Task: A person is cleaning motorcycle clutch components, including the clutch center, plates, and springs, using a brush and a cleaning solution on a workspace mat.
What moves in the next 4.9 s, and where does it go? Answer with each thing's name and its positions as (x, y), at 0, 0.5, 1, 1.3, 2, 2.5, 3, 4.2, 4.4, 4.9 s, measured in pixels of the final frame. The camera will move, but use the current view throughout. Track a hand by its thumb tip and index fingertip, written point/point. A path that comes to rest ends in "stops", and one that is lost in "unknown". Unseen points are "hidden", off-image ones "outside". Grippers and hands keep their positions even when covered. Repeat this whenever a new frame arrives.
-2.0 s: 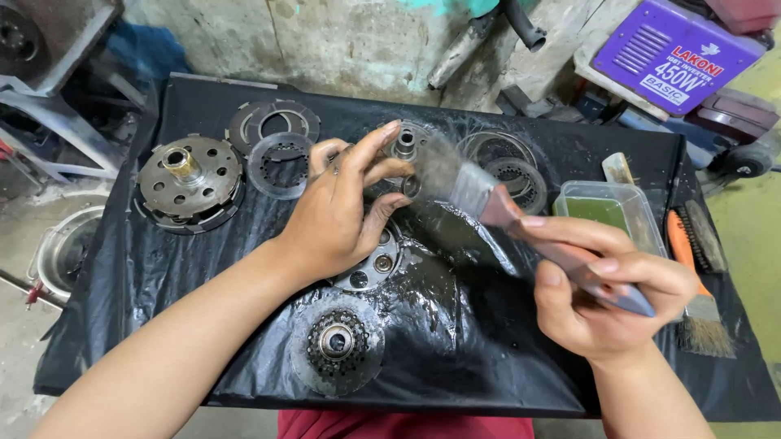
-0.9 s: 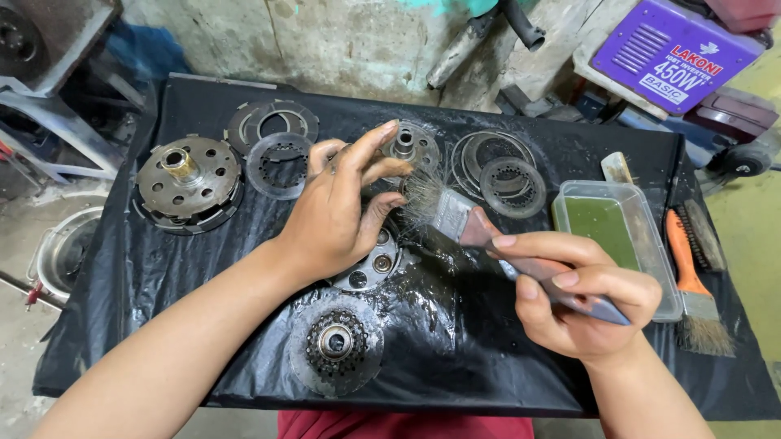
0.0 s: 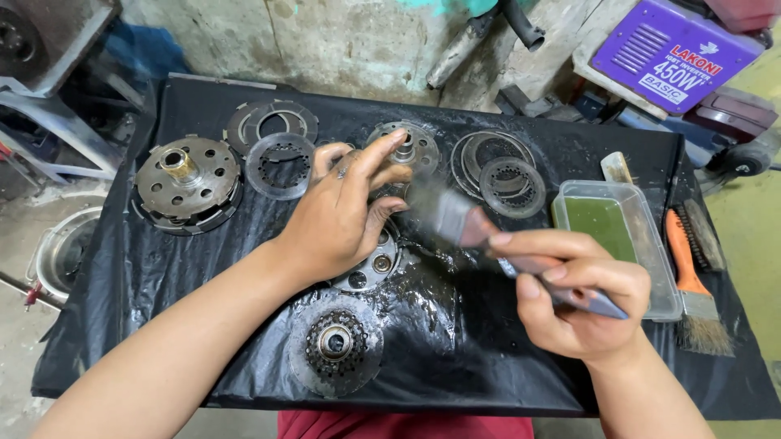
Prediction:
right hand: (527, 285)/(553, 280) (529, 280)/(560, 281) (541, 289)/(567, 287) (541, 286)/(570, 282) (534, 286)/(560, 284) (510, 289)/(529, 282) (513, 279)/(533, 276) (533, 287)/(565, 282) (533, 280)/(560, 272) (527, 297)/(554, 293)

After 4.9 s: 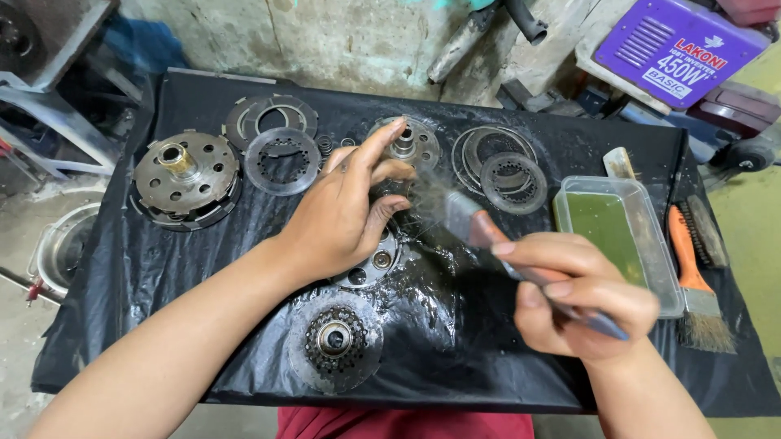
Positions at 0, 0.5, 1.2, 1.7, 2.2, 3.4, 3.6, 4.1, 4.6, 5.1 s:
orange-handled paintbrush with blue tip: (505, 249) (505, 237) (506, 246) (506, 253) (509, 255) (515, 261) (518, 256) (516, 262) (524, 257) (531, 254)
left hand: (404, 198)/(393, 125) (401, 198)/(396, 130) (411, 207)/(400, 140) (407, 204)/(398, 137) (410, 208)/(400, 143) (405, 206)/(399, 145) (406, 205)/(399, 147) (408, 208)/(398, 149) (404, 207)/(400, 139) (405, 207)/(395, 128)
right hand: (528, 296)/(556, 292) (527, 278)/(544, 270) (527, 288)/(549, 279) (533, 298)/(558, 290) (539, 298)/(563, 292) (549, 304)/(578, 297) (553, 296)/(589, 293) (551, 309)/(576, 302) (558, 288)/(585, 284) (565, 293)/(609, 287)

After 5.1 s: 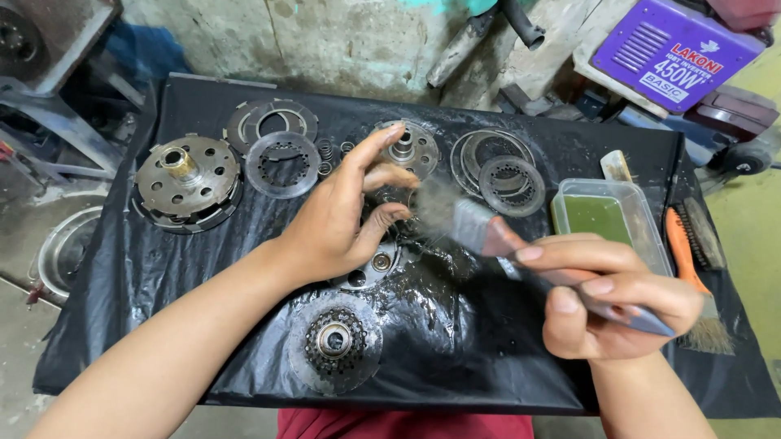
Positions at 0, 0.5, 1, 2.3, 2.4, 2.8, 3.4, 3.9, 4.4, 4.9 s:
orange-handled paintbrush with blue tip: (527, 254) (528, 226) (527, 252) (516, 251) (518, 249) (511, 250) (505, 251) (504, 253) (512, 247) (514, 245)
metal clutch coil spring: (394, 196) (404, 189) (400, 184) (388, 169) (387, 171) hidden hidden hidden hidden hidden
left hand: (403, 208)/(393, 130) (407, 203)/(403, 140) (406, 193)/(395, 186) (389, 182)/(378, 180) (386, 186)/(370, 182) (365, 266)/(374, 254) (330, 273)/(349, 259) (327, 255)/(343, 269) (342, 194)/(367, 181) (324, 192)/(350, 175)
right hand: (561, 292)/(604, 285) (549, 269)/(575, 262) (558, 306)/(595, 300) (544, 304)/(576, 305) (547, 305)/(578, 302) (539, 303)/(564, 303) (535, 306)/(561, 305) (535, 307)/(560, 309) (541, 302)/(567, 301) (541, 299)/(566, 295)

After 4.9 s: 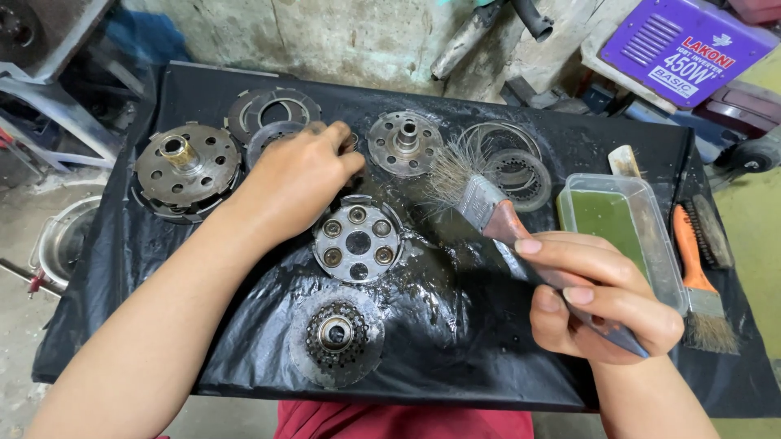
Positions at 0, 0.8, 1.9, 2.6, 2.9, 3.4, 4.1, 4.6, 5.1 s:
orange-handled paintbrush with blue tip: (524, 240) (523, 244) (528, 250) (524, 212) (506, 219) (522, 219) (513, 217) (506, 217) (494, 224)
metal clutch coil spring: hidden hidden (409, 194) (403, 162) (395, 162) (409, 177) stops
left hand: (328, 183)/(354, 166) (349, 178)/(340, 165) (422, 209)/(416, 164) (411, 191)/(403, 147) (408, 184)/(408, 145) (418, 198)/(422, 160) (408, 190)/(420, 162) (406, 190)/(417, 152) (401, 185)/(420, 148)
right hand: (551, 296)/(577, 293) (551, 300)/(579, 300) (562, 301)/(607, 294) (545, 266)/(555, 262) (537, 250)/(548, 259) (551, 272)/(586, 265) (547, 257)/(559, 247) (532, 264)/(538, 255) (510, 274)/(532, 266)

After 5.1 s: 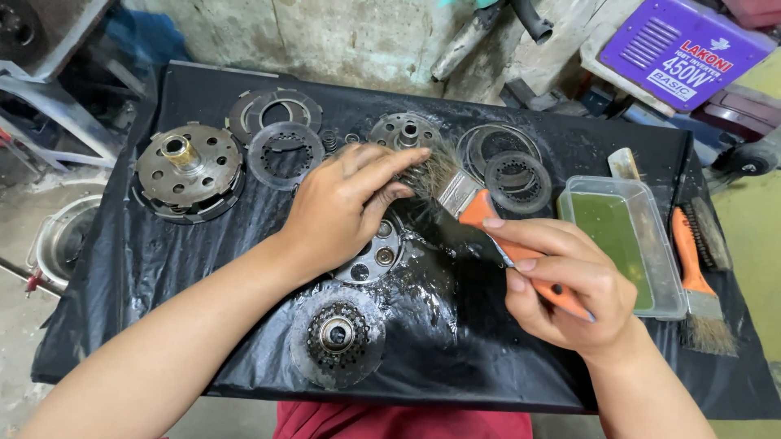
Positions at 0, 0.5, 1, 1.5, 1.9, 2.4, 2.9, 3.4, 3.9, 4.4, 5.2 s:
orange-handled paintbrush with blue tip: (495, 226) (500, 237) (499, 226) (501, 230) (494, 241) (484, 238) (493, 233) (491, 234) (510, 226) (510, 228) (502, 250)
metal clutch coil spring: (411, 176) (404, 169) (417, 181) (411, 180) (409, 181) (410, 177) (411, 173) (407, 175) (400, 155) (401, 154) (426, 199)
left hand: (403, 186)/(422, 150) (395, 185)/(410, 146) (405, 187)/(422, 158) (402, 182)/(419, 153) (390, 181)/(418, 152) (386, 185)/(421, 157) (390, 170)/(417, 146) (384, 174)/(414, 144) (378, 155)/(405, 126) (360, 154)/(402, 124) (415, 206)/(430, 178)
right hand: (512, 276)/(534, 268) (527, 297)/(541, 284) (519, 281)/(533, 260) (516, 290)/(530, 264) (516, 309)/(516, 278) (496, 306)/(495, 270) (503, 309)/(503, 271) (504, 305)/(505, 268) (527, 295)/(529, 260) (527, 301)/(532, 267) (522, 316)/(522, 284)

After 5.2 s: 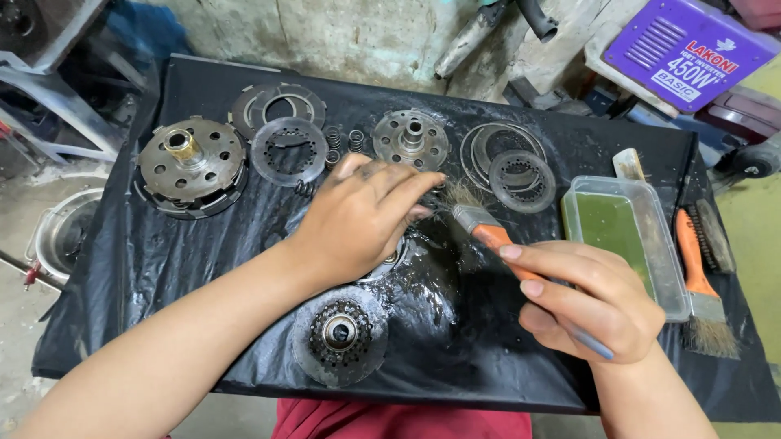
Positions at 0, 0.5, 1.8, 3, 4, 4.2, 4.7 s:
orange-handled paintbrush with blue tip: (509, 250) (506, 246) (505, 239) (492, 236) stops
metal clutch coil spring: (431, 198) (429, 179) hidden (426, 179) stops
left hand: (419, 204)/(436, 177) (394, 177)/(435, 155) (390, 173)/(433, 149) (412, 185)/(434, 156) (398, 180)/(429, 156) (386, 180)/(432, 157) (395, 183)/(428, 158)
right hand: (529, 317)/(528, 285) (526, 318)/(526, 284) (525, 320)/(518, 278) (500, 304)/(500, 268) (501, 303)/(504, 271) (501, 296)/(505, 265) (498, 299)/(500, 271)

